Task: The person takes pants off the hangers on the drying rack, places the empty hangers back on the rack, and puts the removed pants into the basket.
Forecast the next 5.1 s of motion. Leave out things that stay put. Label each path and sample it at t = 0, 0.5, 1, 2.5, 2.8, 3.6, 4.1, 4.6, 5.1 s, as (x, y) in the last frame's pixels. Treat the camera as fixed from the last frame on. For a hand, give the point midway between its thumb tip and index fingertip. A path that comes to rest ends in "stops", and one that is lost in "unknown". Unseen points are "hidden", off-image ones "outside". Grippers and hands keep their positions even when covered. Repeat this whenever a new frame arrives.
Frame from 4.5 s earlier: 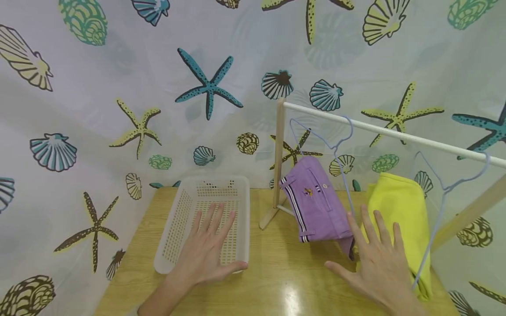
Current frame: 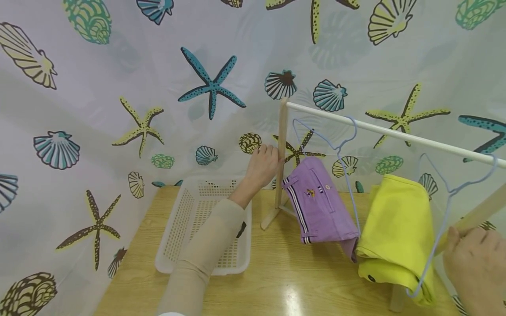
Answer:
wooden drying rack: (383, 131) (379, 131) (375, 129) (367, 129) (365, 128) (359, 125) (357, 124) stops
purple pants: (319, 203) (318, 203) (316, 203) (311, 206) (311, 206) (309, 207) stops
blue wire hanger: (334, 159) (331, 159) (329, 159) (322, 162) (320, 161) (318, 161) (317, 161) stops
left hand: (278, 158) (276, 159) (272, 161) (262, 171) (261, 172) (258, 174) (257, 176) (255, 178) (254, 180)
right hand: (457, 233) (453, 229) (450, 220) (434, 208) (431, 203) (425, 194) (424, 187) (417, 187) (416, 186)

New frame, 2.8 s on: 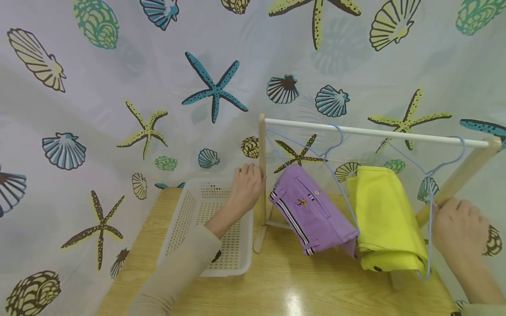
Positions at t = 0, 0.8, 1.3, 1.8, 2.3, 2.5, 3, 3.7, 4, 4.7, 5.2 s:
wooden drying rack: (366, 133) (361, 130) (358, 129) stops
left hand: (262, 175) (259, 177) (258, 179) (257, 181) stops
right hand: (434, 209) (428, 200) (426, 192) (420, 192) (418, 191) (419, 191) (423, 192) (426, 192) (411, 192) (372, 188) (347, 190)

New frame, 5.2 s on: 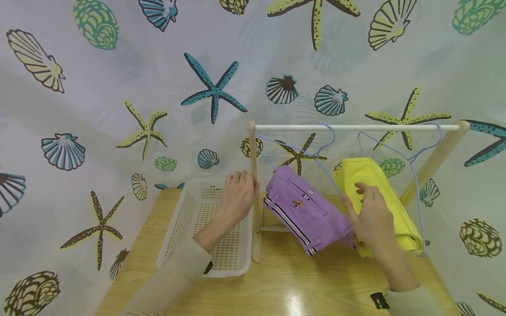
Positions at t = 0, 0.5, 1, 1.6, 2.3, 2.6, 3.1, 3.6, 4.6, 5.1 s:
purple pants: (307, 211) (307, 211) (307, 211) (308, 213) (310, 220) (310, 220) (311, 218) (312, 223) (315, 241) (315, 242)
blue wire hanger: (314, 164) (314, 164) (314, 164) (315, 165) (316, 166) (315, 166) (317, 162) (319, 165) (323, 183) (324, 185)
right hand: (347, 189) (335, 190) (333, 191) (335, 194) (339, 195) (338, 195) (341, 192) (346, 198) (348, 218) (348, 220)

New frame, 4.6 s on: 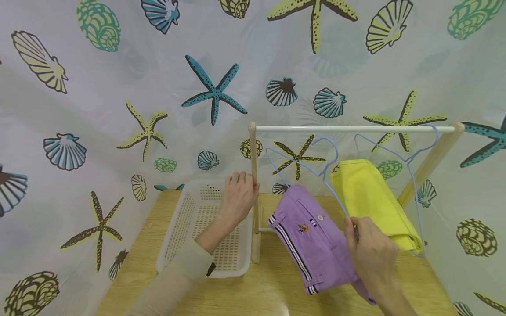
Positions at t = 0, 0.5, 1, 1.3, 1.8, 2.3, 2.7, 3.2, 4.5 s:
purple pants: (315, 241) (315, 241) (315, 240) (314, 238) (312, 238) (310, 238) (307, 236) (306, 235) (299, 220)
left hand: (256, 183) (256, 192) (263, 207) (268, 212) (279, 225) (288, 226) (295, 222) (294, 220) (282, 196)
right hand: (347, 218) (347, 220) (348, 221) (347, 222) (344, 220) (341, 222) stops

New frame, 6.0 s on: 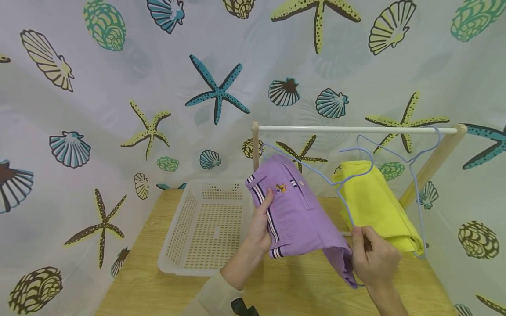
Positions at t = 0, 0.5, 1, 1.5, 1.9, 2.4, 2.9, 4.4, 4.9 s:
purple pants: (296, 211) (291, 216) (289, 223) (288, 229) (286, 233) (286, 240) (286, 248) (229, 246) (215, 237)
left hand: (275, 185) (272, 190) (269, 193) (265, 199) (260, 203) (260, 211) (262, 217) (230, 212) (217, 203)

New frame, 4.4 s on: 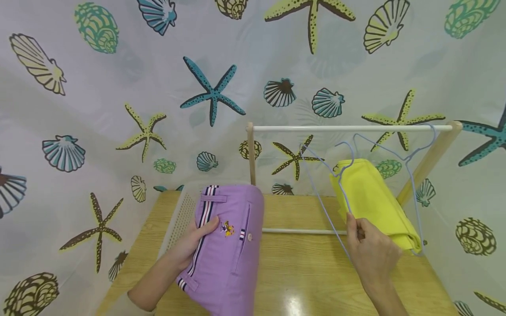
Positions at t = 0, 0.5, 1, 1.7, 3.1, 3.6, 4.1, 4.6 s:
purple pants: (225, 248) (211, 239) (205, 221) (211, 204) (221, 212) (222, 217) (221, 220) (219, 223)
left hand: (226, 214) (213, 204) (207, 190) (214, 177) (225, 188) (227, 193) (223, 198) (218, 204)

